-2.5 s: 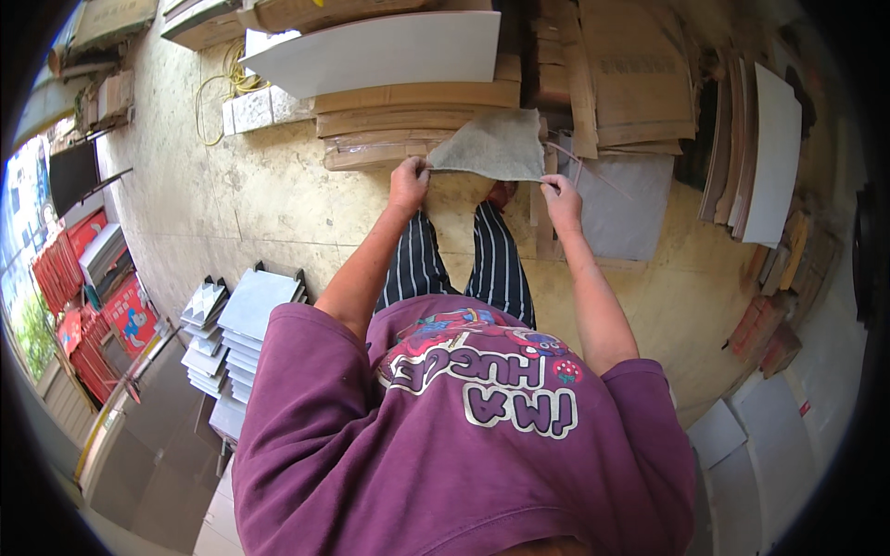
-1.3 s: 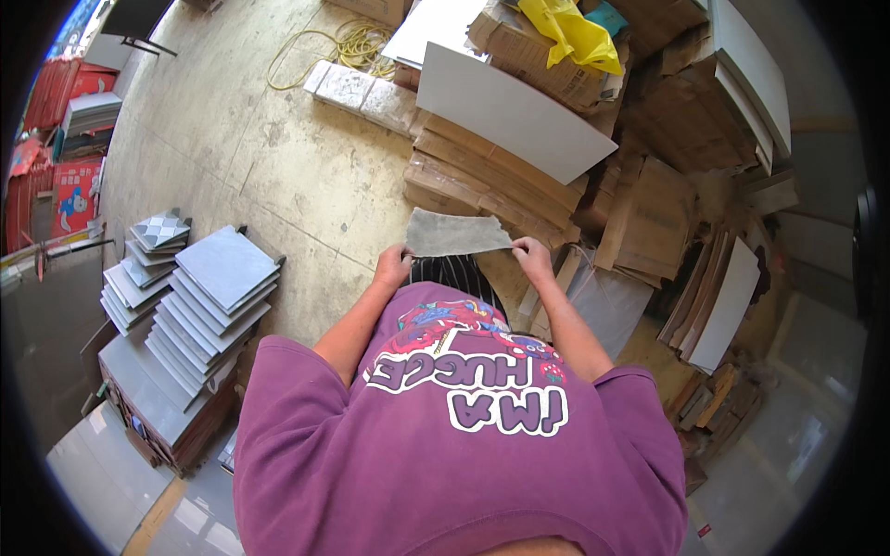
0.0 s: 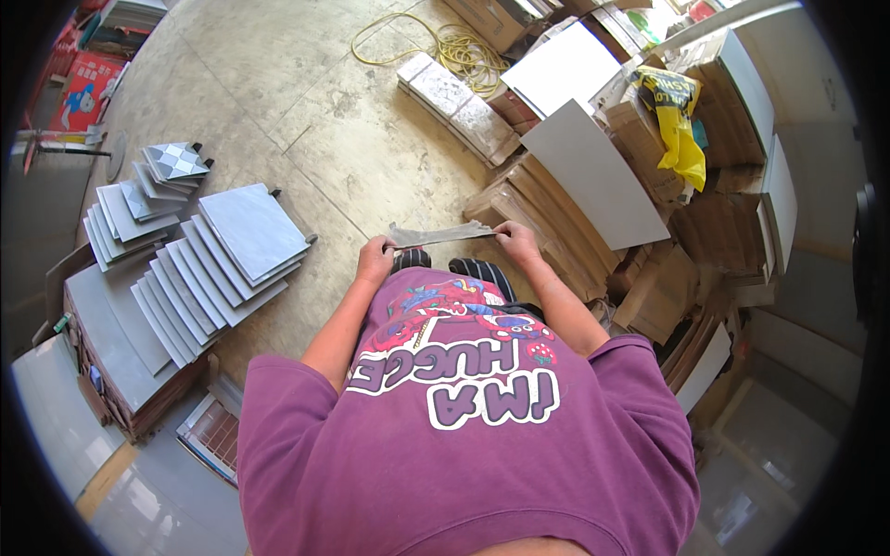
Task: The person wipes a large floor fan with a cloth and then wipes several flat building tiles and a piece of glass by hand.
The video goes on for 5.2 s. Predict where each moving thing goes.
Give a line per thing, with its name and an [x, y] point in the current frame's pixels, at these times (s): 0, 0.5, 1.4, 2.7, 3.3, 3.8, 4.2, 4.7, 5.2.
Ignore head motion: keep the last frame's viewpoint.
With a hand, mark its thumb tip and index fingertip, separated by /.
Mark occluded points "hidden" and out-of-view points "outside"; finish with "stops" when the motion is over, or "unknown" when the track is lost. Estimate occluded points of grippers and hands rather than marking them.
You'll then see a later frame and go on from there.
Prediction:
grey cleaning cloth: [438, 235] [413, 203] [394, 108] [336, 33] outside outside outside outside outside
left hand: [391, 248]/[392, 245] [366, 224]/[368, 222] [350, 132]/[352, 130] [295, 42]/[298, 42] outside outside outside outside outside
right hand: [498, 236]/[498, 232] [468, 190]/[467, 187] [450, 96]/[449, 95] [381, 24]/[383, 25] outside outside outside outside outside

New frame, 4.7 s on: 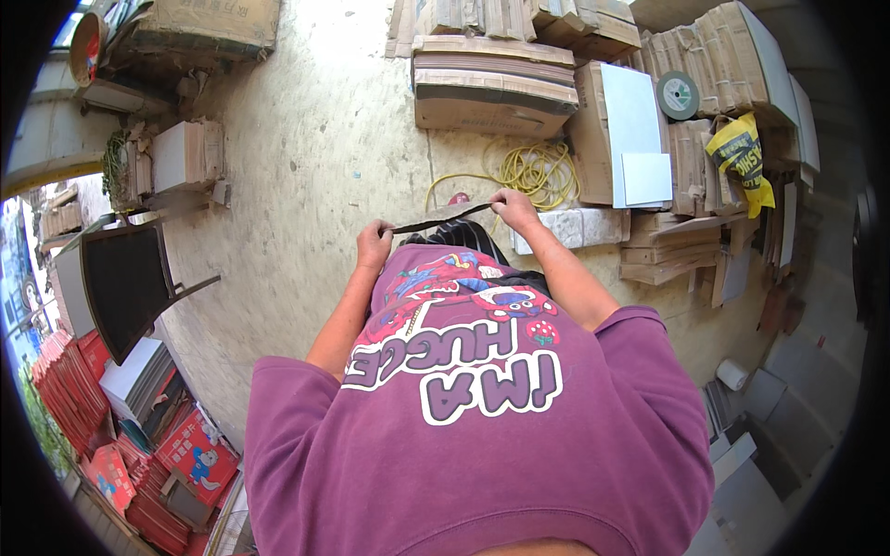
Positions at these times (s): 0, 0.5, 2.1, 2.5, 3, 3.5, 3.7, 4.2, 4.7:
grey cleaning cloth: [439, 221] [432, 158] [593, 52] [535, 53] [444, 37] [576, 46] [568, 52] [446, 39] [564, 60]
left hand: [387, 230]/[389, 227] [384, 169]/[386, 166] [569, 21]/[572, 22] [501, 28]/[508, 27] [438, 6]/[441, 7] [559, 17]/[562, 18] [535, 22]/[538, 24] [439, 5]/[440, 7] [548, 21]/[550, 21]
right hand: [494, 206]/[495, 201] [494, 169]/[495, 166] [612, 104]/[613, 104] [529, 98]/[530, 99] [476, 75]/[477, 76] [584, 99]/[585, 99] [558, 99]/[559, 100] [471, 76]/[472, 78] [582, 100]/[583, 100]

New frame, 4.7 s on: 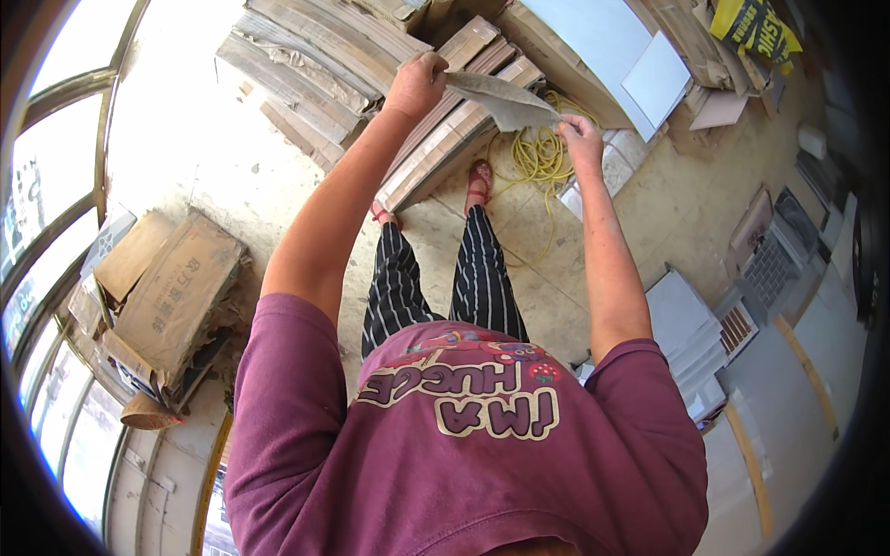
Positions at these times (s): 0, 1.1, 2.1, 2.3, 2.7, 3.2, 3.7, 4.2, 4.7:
grey cleaning cloth: [503, 101] [381, 203] [396, 169] [374, 225] [368, 215] [388, 218] [428, 212] [264, 99] [216, 31]
left hand: [440, 75]/[441, 70] [331, 183]/[333, 179] [346, 196]/[348, 190] [321, 237]/[322, 233] [331, 249]/[327, 238] [345, 252]/[346, 247] [377, 238]/[377, 234] [228, 123]/[229, 119] [201, 91]/[201, 82]
right hand: [559, 125]/[559, 118] [453, 195]/[453, 189] [446, 206]/[446, 201] [431, 222]/[431, 217] [440, 215]/[441, 208] [464, 210]/[464, 204] [490, 187]/[492, 180] [311, 34]/[316, 32] [272, 10]/outside

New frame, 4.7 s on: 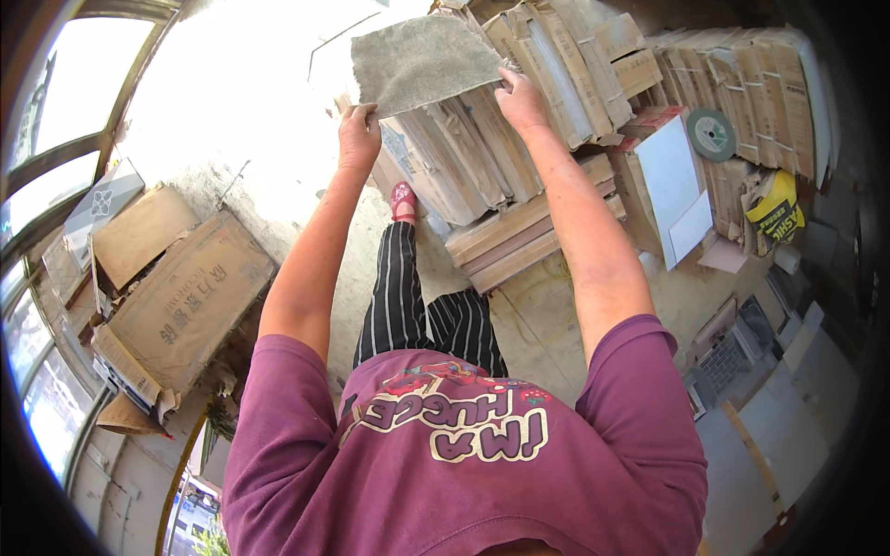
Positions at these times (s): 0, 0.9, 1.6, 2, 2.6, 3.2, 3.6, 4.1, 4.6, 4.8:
grey cleaning cloth: [424, 63] [513, 240] [444, 83] [495, 202] [509, 181] [468, 89] [501, 214] [519, 225] [439, 65] [439, 90]
left hand: [372, 119]/[375, 108] [450, 219]/[451, 214] [401, 132]/[402, 127] [469, 260]/[470, 258] [448, 172]/[446, 166] [422, 132]/[426, 129] [476, 265]/[477, 264] [461, 216]/[461, 213] [378, 111]/[380, 107] [399, 143]/[400, 141]
right hand: [502, 89]/[501, 72] [574, 184]/[571, 179] [524, 106]/[522, 98] [568, 223]/[565, 219] [581, 145]/[579, 136] [539, 118]/[543, 109] [569, 241]/[570, 236] [578, 192]/[578, 183] [513, 83]/[513, 75] [518, 112]/[518, 106]

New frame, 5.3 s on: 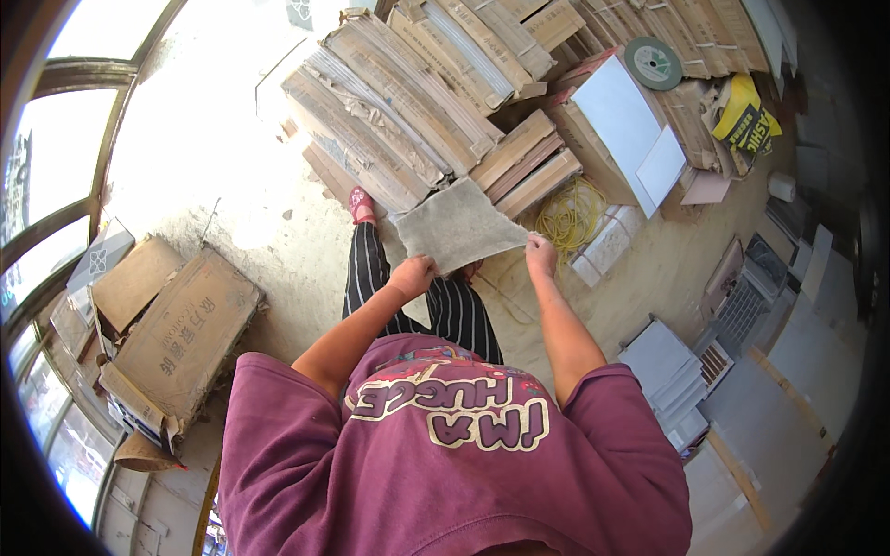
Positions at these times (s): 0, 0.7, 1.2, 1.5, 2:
grey cleaning cloth: [458, 227] [528, 301] [475, 354] [435, 391] [424, 407]
left hand: [431, 269]/[431, 268] [488, 330]/[489, 324] [443, 380]/[444, 374] [422, 417]/[419, 411] [435, 428]/[430, 425]
right hand: [529, 239]/[529, 235] [573, 301]/[575, 297] [524, 329]/[526, 326] [465, 361]/[466, 357] [431, 382]/[430, 374]

